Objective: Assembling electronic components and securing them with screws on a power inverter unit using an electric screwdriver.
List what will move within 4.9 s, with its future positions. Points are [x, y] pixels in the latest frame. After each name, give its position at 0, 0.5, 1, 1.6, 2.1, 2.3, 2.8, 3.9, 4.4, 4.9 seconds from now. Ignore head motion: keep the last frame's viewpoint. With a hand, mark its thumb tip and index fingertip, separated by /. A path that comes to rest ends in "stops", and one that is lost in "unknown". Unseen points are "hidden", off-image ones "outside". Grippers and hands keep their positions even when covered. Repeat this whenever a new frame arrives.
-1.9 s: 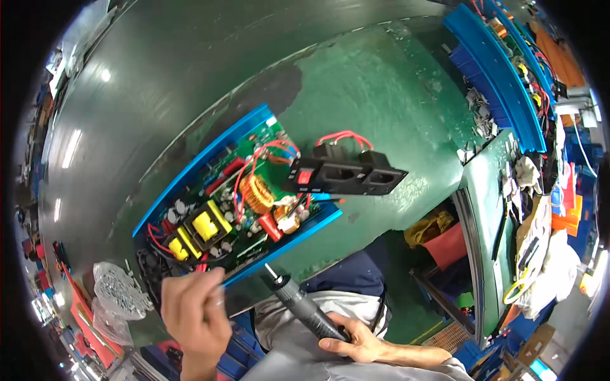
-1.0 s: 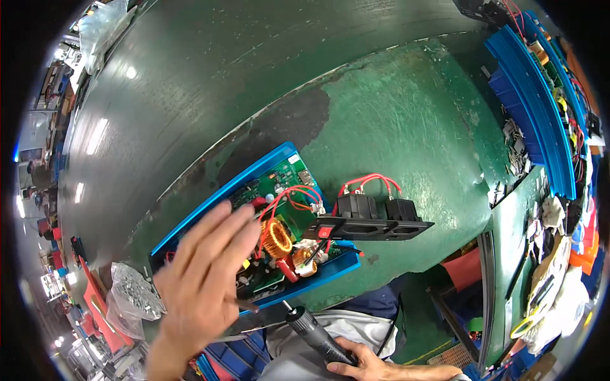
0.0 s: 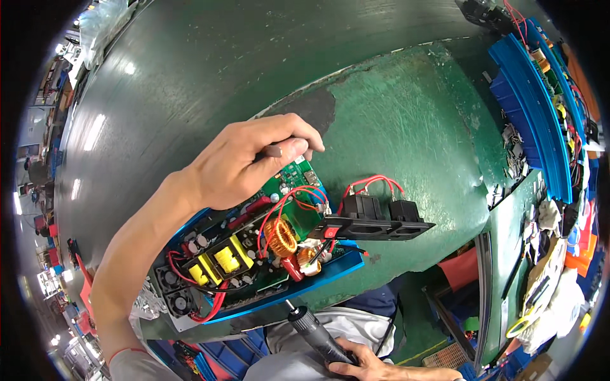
blue power inverter with open circuit board: [257, 240] [257, 236] [245, 235] stops
black electric screwdriver: [319, 337] [324, 332] [317, 337] [331, 338] [328, 339] [327, 340] [324, 336] [460, 205] stops
metal tweezers: [271, 151] [278, 128] [272, 228] [274, 321] [279, 318] [276, 321] [281, 322] hidden [147, 320] [161, 316]
left hand: [293, 146]/[304, 148] [302, 135]/[314, 130] [228, 211]/[230, 191] [269, 311]/[259, 289] [270, 306]/[268, 285] [271, 305]/[270, 285] [267, 301]/[269, 284] [149, 291]/[146, 289] [148, 306]/[142, 304] [169, 340]/[192, 313]
right hand: [326, 368]/[322, 354] [328, 363]/[326, 351] [324, 368]/[322, 354] [362, 335]/[321, 355] [357, 333]/[314, 363] [356, 341]/[316, 354] [352, 350]/[324, 346] [398, 250]/[407, 232] [309, 315]/[292, 315] [237, 330]/[223, 318]

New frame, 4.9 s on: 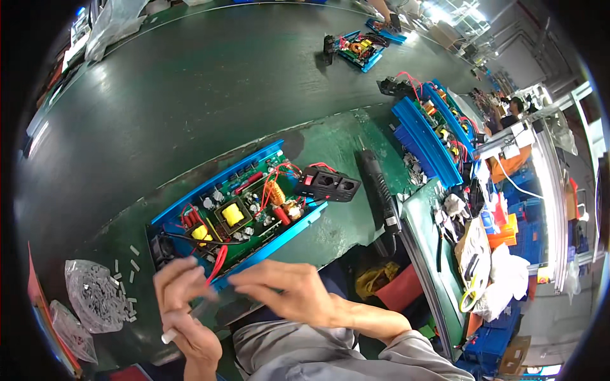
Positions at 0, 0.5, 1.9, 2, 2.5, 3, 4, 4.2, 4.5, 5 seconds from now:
black electric screwdriver: [380, 190] [380, 190] [287, 308] [287, 304] [283, 305] [300, 314] [296, 308] [296, 311] [282, 314] [295, 308]
metal tweezers: [143, 305] [194, 269] [205, 261] [205, 261] [205, 269] [218, 277] [225, 274] [224, 276] [238, 277] [261, 279]
small gray rectangular piece: [169, 336] [253, 269] hidden hidden hidden hidden hidden hidden hidden hidden
left hand: [174, 301]/[195, 279] [200, 273]/[197, 257] [221, 259]/[218, 254] [223, 258]/[219, 253] [223, 264]/[219, 261] [229, 268]/[228, 262] [233, 264]/[231, 256] [231, 266]/[232, 258] [216, 277]/[216, 271] [239, 279]/[240, 256]
right hand: [241, 292]/[232, 275] [262, 270]/[252, 258] [299, 337]/[299, 314] [303, 329]/[298, 312] [310, 317]/[295, 318] [319, 308]/[294, 333] [328, 305]/[293, 332] [323, 315]/[291, 334] [299, 338]/[285, 331] [323, 317]/[298, 329]

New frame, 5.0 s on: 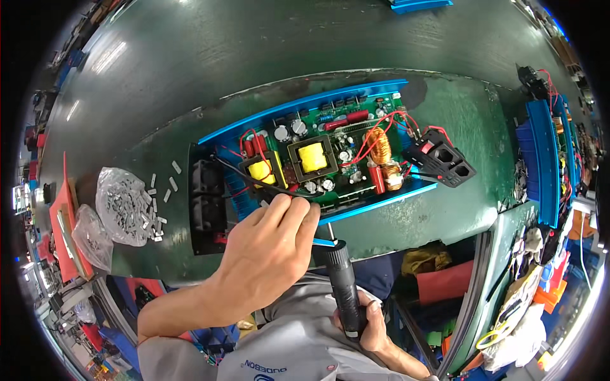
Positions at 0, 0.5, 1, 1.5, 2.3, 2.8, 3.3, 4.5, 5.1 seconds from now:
black electric screwdriver: [344, 288] [358, 289] [467, 220] [467, 220] [467, 220] [454, 251] [308, 276] [311, 297] [318, 299]
metal tweezers: [322, 243] [242, 230] [172, 214] [187, 225] [210, 240] stops
black fan end panel with red terminal: [207, 198] [207, 198] [219, 180] [269, 119] [206, 188] stops
small gray rectangular piece: [173, 184] [173, 184] [173, 184] [173, 184] [175, 174] [226, 214] hidden hidden hidden
left hand: [296, 237]/[309, 210] [258, 221]/[259, 203] [186, 199]/[211, 201] [233, 209]/[229, 200] [173, 182]/[169, 182] [215, 221]/[213, 218] [233, 186]/[239, 174] [260, 224]/[266, 213] [252, 250]/[265, 231]
right hand: [367, 305]/[334, 298] [384, 296]/[345, 293] [472, 216]/[490, 197] [316, 158]/[325, 113] [473, 182]/[500, 159] [447, 264]/[447, 248] [320, 308]/[326, 288] [340, 301]/[301, 310] [347, 302]/[304, 305]

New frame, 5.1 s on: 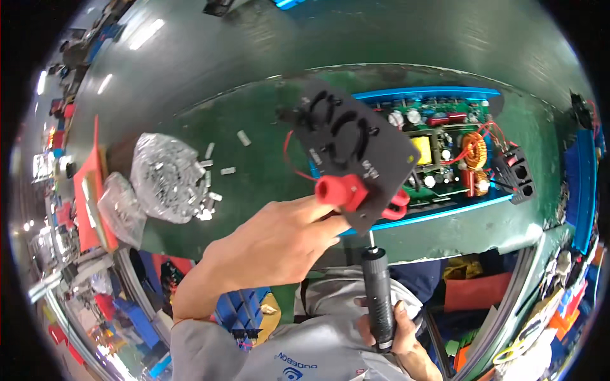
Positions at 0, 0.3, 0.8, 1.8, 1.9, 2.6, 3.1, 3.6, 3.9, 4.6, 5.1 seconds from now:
black electric screwdriver: [378, 297] [403, 297] [379, 274] [381, 293] [382, 293] [384, 292] [418, 290] [478, 283] [471, 295] [494, 287] [505, 288]
blue power inverter with open circuit board: [288, 3] [288, 3] [288, 3] [288, 3] [288, 3] [288, 3] [288, 3] [288, 3] [210, 3] [225, 12] [31, 242]
small gray rectangular piece: [244, 138] [244, 138] [253, 188] hidden hidden hidden hidden hidden hidden hidden hidden
left hand: [330, 243]/[348, 223] [237, 155]/[240, 134] [236, 185]/[241, 167] [370, 214]/[376, 207] [371, 210]/[377, 204] [360, 232]/[376, 213] [352, 269]/[368, 231] outside/[228, 13] outside/[229, 6] [194, 22]/[207, 21] [36, 172]/[51, 164]
right hand: [405, 302]/[355, 302] [421, 312]/[393, 302] [401, 302]/[391, 282] [410, 297]/[359, 305] [410, 297]/[359, 304] [416, 299]/[361, 303] [437, 294]/[403, 288] [476, 287]/[467, 262] [462, 300]/[455, 282] [479, 290]/[471, 269] [512, 259]/[502, 233]

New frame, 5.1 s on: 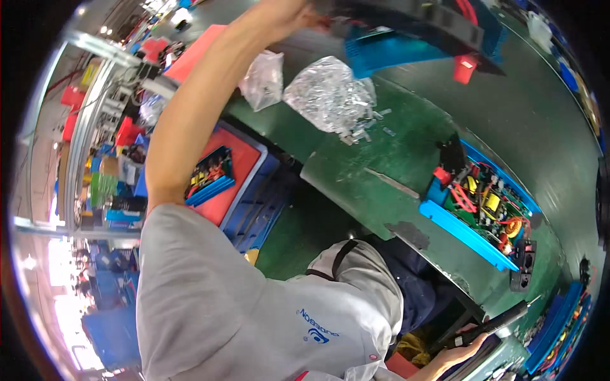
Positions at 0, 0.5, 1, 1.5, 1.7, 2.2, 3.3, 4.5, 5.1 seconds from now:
blue power inverter with open circuit board: [484, 208] [484, 208] [484, 208] [484, 208] [484, 208] [484, 208] [492, 236] [477, 222] [479, 222]
black electric screwdriver: [491, 325] [523, 296] [518, 291] [514, 292] [510, 292] [510, 313] hidden [527, 307] [527, 307]
black fan end panel with red terminal: [451, 160] [451, 160] [451, 160] [451, 160] [451, 160] [451, 160] [515, 304] [537, 259] [530, 267]
blue power inverter with open circuit board: [419, 33] [190, 161] [231, 169] [263, 165] [249, 158] [253, 162] stops
left hand: outside/[327, 0] [158, 187]/[161, 195] [208, 189]/[212, 196] [240, 173]/[243, 182] [231, 164]/[234, 174] [259, 132]/[264, 123] [396, 190]/[406, 181] [358, 113]/[355, 101] [375, 139]/[375, 135]
right hand: [486, 336]/[487, 318] [520, 310]/[517, 296] [513, 306]/[500, 306] [505, 306]/[494, 307] [503, 308]/[493, 307] [498, 319]/[504, 320] [524, 227]/[525, 193] [476, 277]/[486, 268] [451, 274]/[471, 267]

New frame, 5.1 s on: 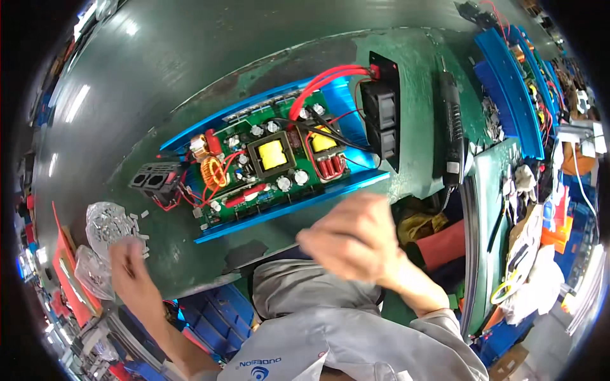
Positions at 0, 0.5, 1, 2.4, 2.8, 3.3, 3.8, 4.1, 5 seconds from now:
black electric screwdriver: [451, 126] [451, 126] [451, 126] [418, 220] [321, 252] [321, 249] [322, 252] [328, 261] [341, 267]
metal tweezers: hidden [312, 237] [259, 229] [242, 190] [250, 187] [253, 182] [253, 186] [246, 178] [267, 209]
small gray rectangular piece: hidden [316, 226] [328, 202] hidden hidden hidden hidden hidden hidden
left hand: [137, 248]/[135, 244] [293, 228]/[295, 226] [259, 226]/[265, 214] [261, 183]/[260, 176] [266, 179]/[263, 167] [269, 175]/[267, 163] [270, 177]/[268, 166] [262, 174]/[260, 166] [281, 200]/[280, 192]
right hand: [304, 243]/[299, 231] [322, 226]/[323, 210] [334, 208]/[333, 194] [403, 242]/[406, 225] [319, 290]/[332, 259] [321, 288]/[331, 258] [317, 290]/[329, 259] [355, 262]/[313, 277] [369, 265]/[324, 287]

